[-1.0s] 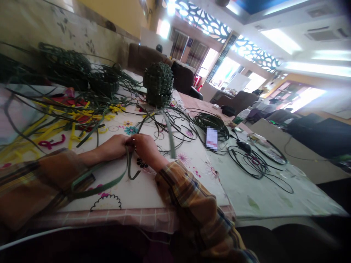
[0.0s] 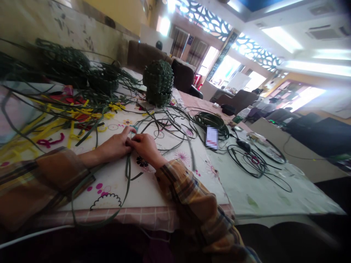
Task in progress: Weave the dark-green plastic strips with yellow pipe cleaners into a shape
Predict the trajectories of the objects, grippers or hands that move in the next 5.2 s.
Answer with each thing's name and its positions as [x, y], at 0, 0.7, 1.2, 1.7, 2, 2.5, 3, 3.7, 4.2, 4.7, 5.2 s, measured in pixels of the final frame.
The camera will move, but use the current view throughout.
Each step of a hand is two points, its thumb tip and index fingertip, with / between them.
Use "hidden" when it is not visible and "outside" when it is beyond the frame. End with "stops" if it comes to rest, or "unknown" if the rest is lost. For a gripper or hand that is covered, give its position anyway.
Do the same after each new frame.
dark-green plastic strips tied with yellow pipe cleaner: [131, 146] [129, 144] [127, 146] [131, 139] [131, 139] [132, 140] [134, 137] [132, 137] stops
left hand: [132, 148]/[136, 134] [128, 148]/[137, 137] [129, 148]/[137, 138] [138, 142]/[133, 140] [138, 139]/[133, 140] [138, 138]/[135, 141] [138, 139]/[137, 137] [136, 135]/[132, 139] [134, 132]/[130, 136] stops
right hand: [127, 140]/[130, 145] [125, 141]/[125, 139] [129, 141]/[126, 142] [135, 135]/[136, 138] [137, 134]/[139, 137] [134, 135]/[136, 138] [135, 135]/[136, 138] [136, 133]/[137, 134] [135, 135]/[137, 140] [132, 138]/[133, 144] [138, 134]/[140, 139]

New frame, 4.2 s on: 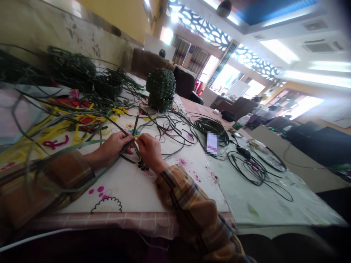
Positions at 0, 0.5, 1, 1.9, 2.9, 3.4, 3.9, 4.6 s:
right hand: [138, 139]/[139, 144] [135, 142]/[136, 148] [141, 138]/[142, 143] [135, 141]/[134, 141] [132, 142]/[133, 145] [138, 142]/[141, 146] [140, 141]/[143, 142] [130, 148]/[131, 150]

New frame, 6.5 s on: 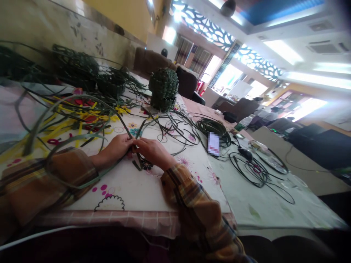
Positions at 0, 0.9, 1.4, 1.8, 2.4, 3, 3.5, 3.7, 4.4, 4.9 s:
dark-green plastic strips tied with yellow pipe cleaner: [135, 142] [137, 140] [136, 140] [136, 141] [139, 141] [143, 146] [139, 139] [136, 137] [136, 137] [135, 135]
left hand: [141, 141]/[135, 145] [142, 139]/[136, 144] [139, 138]/[135, 144] [140, 137]/[135, 143] [142, 139]/[138, 135] [145, 148]/[143, 144] [143, 137]/[137, 139] [141, 137]/[136, 140] [140, 136]/[134, 139] [138, 134]/[135, 135]
right hand: [134, 149]/[133, 147] [139, 139]/[141, 145] [135, 141]/[139, 149] [139, 137]/[138, 139] [141, 139]/[145, 141] [141, 140]/[145, 143] [141, 140]/[143, 145] [137, 147]/[136, 149] [135, 144]/[135, 149] [134, 147]/[132, 150]

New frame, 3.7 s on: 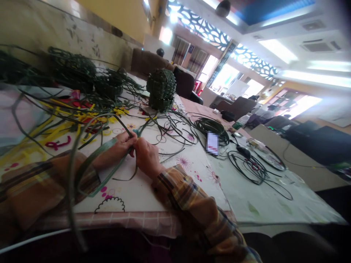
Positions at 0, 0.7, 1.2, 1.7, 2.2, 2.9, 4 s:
right hand: [136, 148]/[136, 150] [135, 145]/[135, 151] [133, 148]/[132, 152] [132, 147]/[130, 146] [132, 147]/[132, 148] [131, 150]/[130, 149] [127, 143]/[131, 144]

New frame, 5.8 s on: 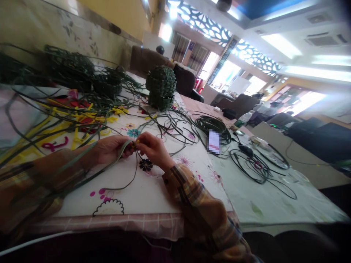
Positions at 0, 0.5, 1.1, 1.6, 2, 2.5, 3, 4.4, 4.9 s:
right hand: [135, 144]/[138, 144] [142, 143]/[144, 150] [139, 141]/[142, 143] [137, 144]/[137, 146] [138, 147]/[135, 153] [138, 144]/[139, 148] [136, 147]/[141, 148] stops

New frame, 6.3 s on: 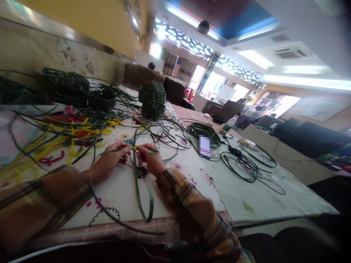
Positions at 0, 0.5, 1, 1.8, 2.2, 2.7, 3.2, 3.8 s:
dark-green plastic strips tied with yellow pipe cleaner: [134, 149] [153, 142] [151, 144] [147, 144] [148, 145] [146, 147] [143, 143] [124, 136]
left hand: [133, 147]/[130, 149] [113, 128]/[118, 134] unknown
right hand: [138, 147]/[138, 150] [158, 141]/[158, 140] [150, 143]/[154, 145] [158, 137]/[161, 144] [151, 141]/[150, 144] [144, 148]/[149, 147] [145, 144]/[149, 147] [157, 135]/[156, 140]

